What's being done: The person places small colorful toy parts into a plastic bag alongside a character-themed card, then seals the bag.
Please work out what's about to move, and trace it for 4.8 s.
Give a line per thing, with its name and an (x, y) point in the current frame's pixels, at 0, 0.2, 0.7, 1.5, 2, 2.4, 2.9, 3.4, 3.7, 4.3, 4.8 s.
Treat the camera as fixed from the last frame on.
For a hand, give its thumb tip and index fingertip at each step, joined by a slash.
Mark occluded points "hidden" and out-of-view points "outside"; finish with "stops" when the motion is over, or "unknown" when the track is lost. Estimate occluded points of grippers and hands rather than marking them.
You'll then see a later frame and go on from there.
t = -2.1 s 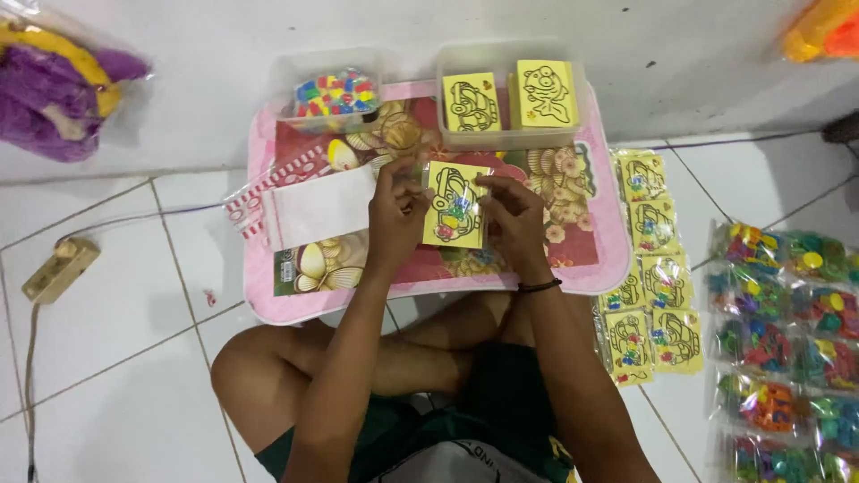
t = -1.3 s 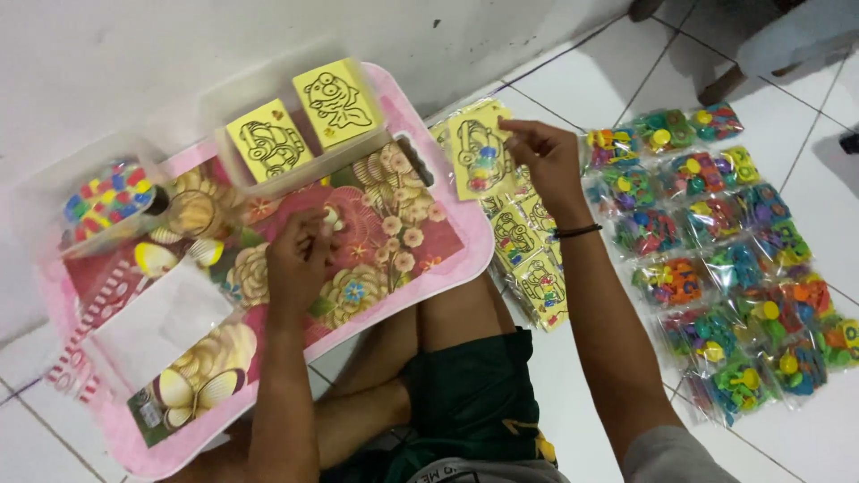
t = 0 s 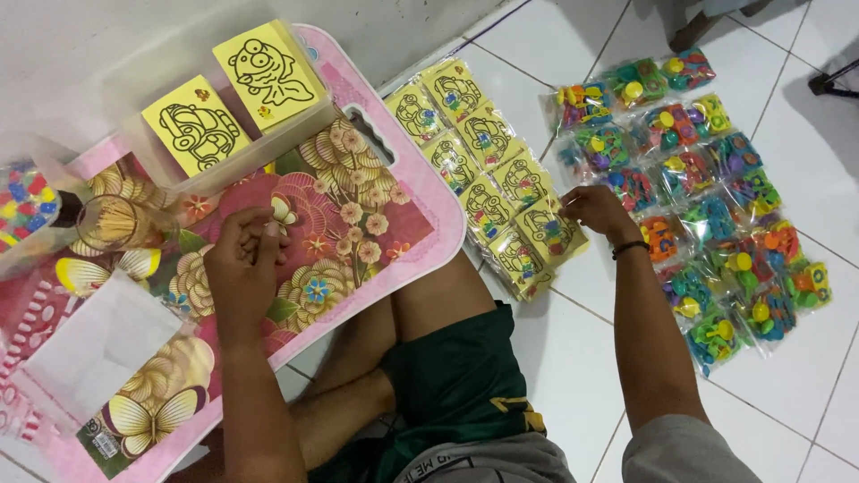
bagged yellow car card with colorful parts: (550, 229) (543, 244) (528, 247) (546, 240) (556, 236) stops
clear plastic bag: hidden hidden hidden hidden hidden (43, 375) (56, 362) (91, 334) (145, 302) (251, 222) (232, 273)
left hand: (268, 227)/(272, 214) (268, 227)/(272, 214) (266, 235)/(271, 220) (253, 251)/(258, 235) (79, 346)/(75, 333) (46, 379)/(58, 360) (60, 369)/(71, 352) (90, 360)/(102, 348) (96, 360)/(104, 351) (158, 349)/(179, 335) (186, 284)/(207, 261)
right hand: (566, 213)/(561, 205) (550, 233)/(547, 225) (523, 240)/(527, 229) (459, 178)/(463, 182) (227, 312)/(216, 297) (175, 341)/(162, 345) (162, 310)/(161, 313) (180, 319)/(158, 326) (196, 256)/(192, 254) (270, 218)/(279, 156) (265, 235)/(266, 225)

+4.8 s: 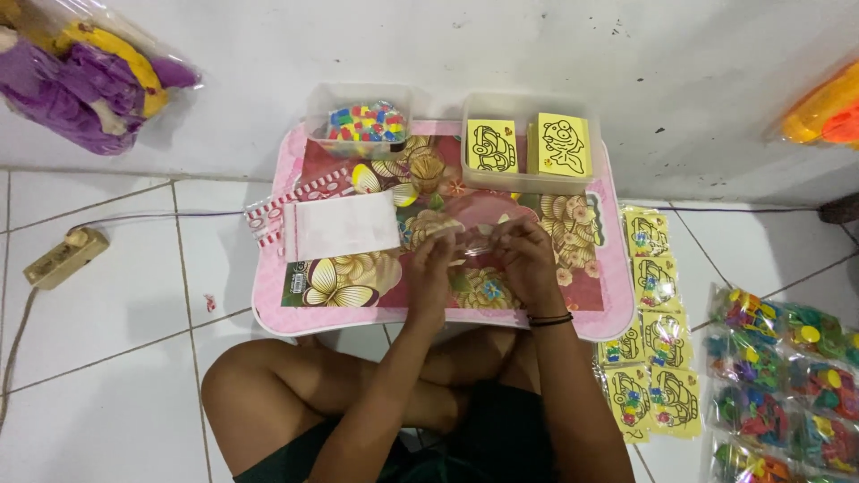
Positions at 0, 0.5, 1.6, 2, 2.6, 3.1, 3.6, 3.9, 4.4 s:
clear plastic bag: (472, 248) (460, 278) (438, 267) (441, 267) (456, 256) (471, 255) (452, 259) (444, 250) (433, 256)
left hand: (448, 235)/(455, 230) (442, 246)/(448, 244) (443, 262)/(439, 261) (447, 265)/(444, 260) (457, 256)/(451, 255) (466, 237)/(462, 209) (449, 254)/(447, 249) (443, 250)/(445, 249) (442, 246)/(445, 250)
right hand: (504, 239)/(510, 233) (493, 245)/(495, 238) (472, 256)/(469, 246) (466, 256)/(473, 254) (474, 265)/(461, 235) (488, 234)/(475, 237) (495, 226)/(486, 230) (518, 213)/(518, 204) (497, 154)/(520, 144)

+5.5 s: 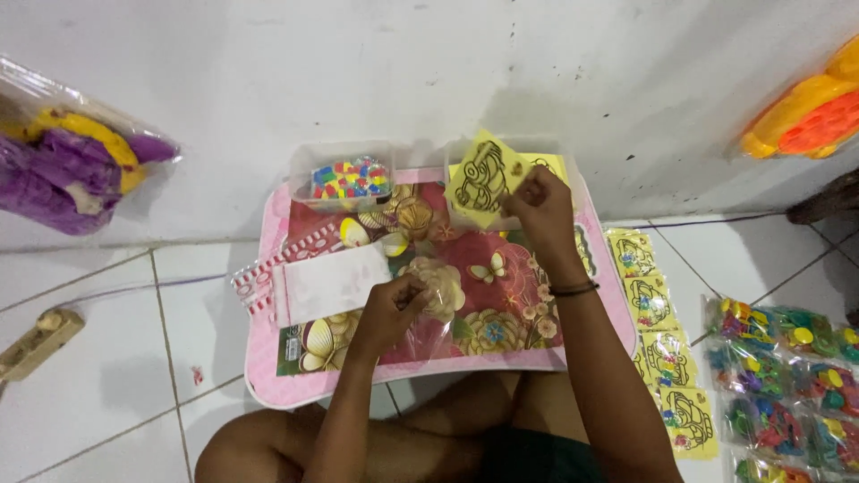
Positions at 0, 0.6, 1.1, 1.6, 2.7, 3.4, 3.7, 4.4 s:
clear plastic bag: (429, 306) (413, 307) (415, 310) (411, 307) (416, 307) (428, 309) (428, 311) (424, 319)
yellow car picture card: (485, 178) (480, 233) (472, 241) (461, 248) (448, 276) (430, 303) (425, 314) (418, 329)
left hand: (426, 295)/(426, 298) (423, 306)/(432, 294) (419, 306)/(426, 280) (416, 304)/(424, 298) (423, 308)/(430, 316) (417, 299)/(423, 314) (417, 301)/(416, 318) (426, 299)/(411, 328)
right hand: (502, 200)/(519, 193) (495, 246)/(505, 231) (489, 250)/(493, 233) (478, 258)/(484, 241) (452, 276)/(458, 239) (467, 285)/(451, 269) (461, 298)/(444, 284) (458, 294)/(451, 291)

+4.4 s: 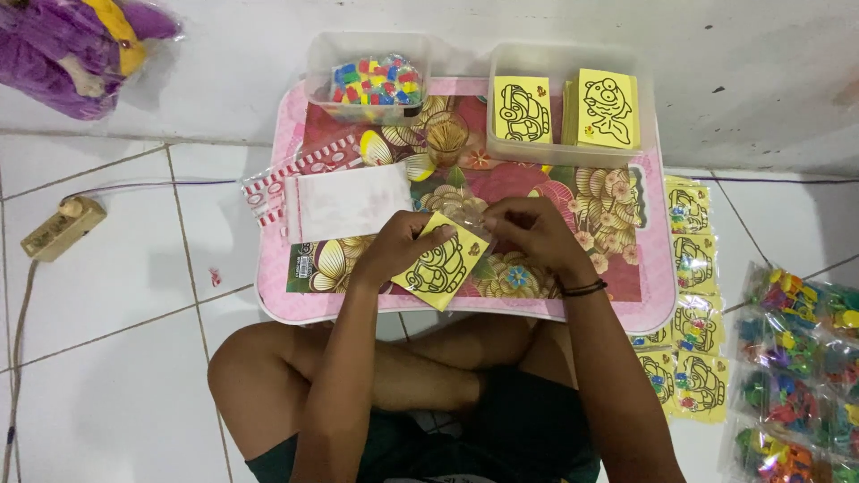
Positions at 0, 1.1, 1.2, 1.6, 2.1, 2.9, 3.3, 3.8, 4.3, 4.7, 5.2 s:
clear plastic bag: (447, 251) (391, 218) (392, 217) (387, 213) (379, 209) (381, 214) (388, 218) (386, 215) (389, 221) stops
yellow car picture card: (440, 260) (386, 227) (385, 227) (382, 221) (375, 219) (376, 224) (382, 229) (381, 225) (384, 232) stops
small packet of colorful toy parts: hidden hidden hidden hidden hidden hidden hidden hidden (421, 57) (399, 57) (426, 73)
left hand: (452, 230)/(432, 259) (370, 226)/(380, 214) (371, 225)/(379, 214) (370, 212)/(378, 210) (362, 211)/(375, 211) (364, 218)/(373, 220) (369, 222)/(377, 224) (369, 219)/(378, 221) (372, 224)/(379, 226) stops
right hand: (489, 227)/(481, 223) (533, 177)/(530, 185) (525, 180)/(524, 192) (468, 176)/(466, 169) (405, 68)/(393, 69) (425, 60)/(421, 50) (425, 58)/(418, 52) (414, 49)/(377, 23) (438, 44)/(407, 23) (394, 32)/(380, 9) (446, 68)/(440, 54)

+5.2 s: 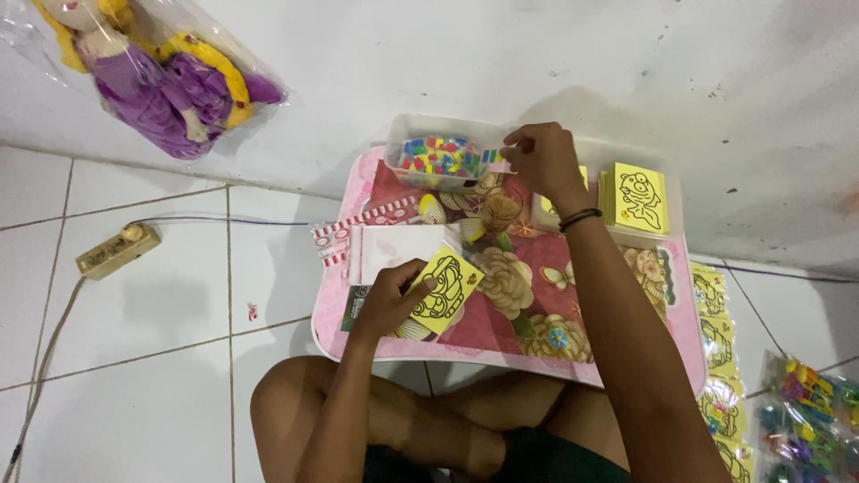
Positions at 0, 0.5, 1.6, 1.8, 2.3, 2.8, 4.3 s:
clear plastic bag: (447, 280) (486, 304) stops
yellow car picture card: (442, 290) (474, 310) stops
small packet of colorful toy parts: (493, 157) (528, 253) (534, 275) (529, 278) (543, 266) (535, 273) (546, 255)
left hand: (432, 283)/(437, 284) (463, 300)/(468, 292) (469, 298)/(469, 298) (468, 296)/(466, 299) stops
right hand: (511, 155)/(507, 143) (555, 253)/(544, 245) (553, 272)/(547, 264) (549, 274)/(543, 266) (563, 265)/(559, 258) (554, 273)/(548, 263) (554, 274)/(547, 268)

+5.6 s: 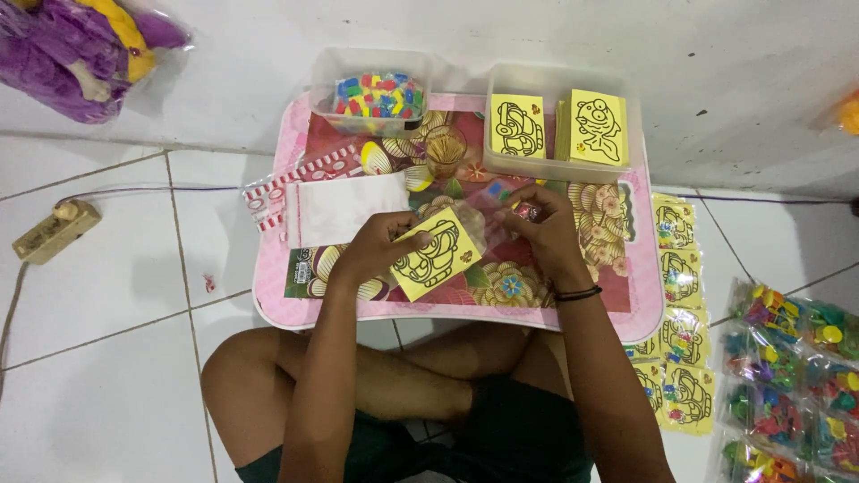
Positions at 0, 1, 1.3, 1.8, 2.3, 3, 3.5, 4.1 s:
clear plastic bag: (448, 247) (447, 250) (447, 249) (447, 248) (457, 220) (459, 224) (467, 234) (465, 240)
yellow car picture card: (435, 254) (434, 257) (434, 256) (437, 255) (440, 225) (442, 224) (450, 233) (464, 240)
small packet of colorful toy parts: (499, 193) (484, 220) (477, 228) (460, 240) (467, 219) (458, 222) (462, 233) (457, 225)
left hand: (426, 240)/(422, 245) (426, 241)/(425, 243) (425, 240)/(429, 240) (428, 246)/(434, 240) (418, 229)/(422, 198) (442, 226)/(430, 206) (448, 234)/(438, 212) (443, 227)/(451, 223)
right hand: (493, 217)/(504, 204) (483, 230)/(488, 205) (487, 235)/(485, 227) (483, 228)/(484, 221) (500, 207)/(501, 200) (523, 198)/(515, 196) (478, 245)/(474, 203) (480, 226)/(484, 222)

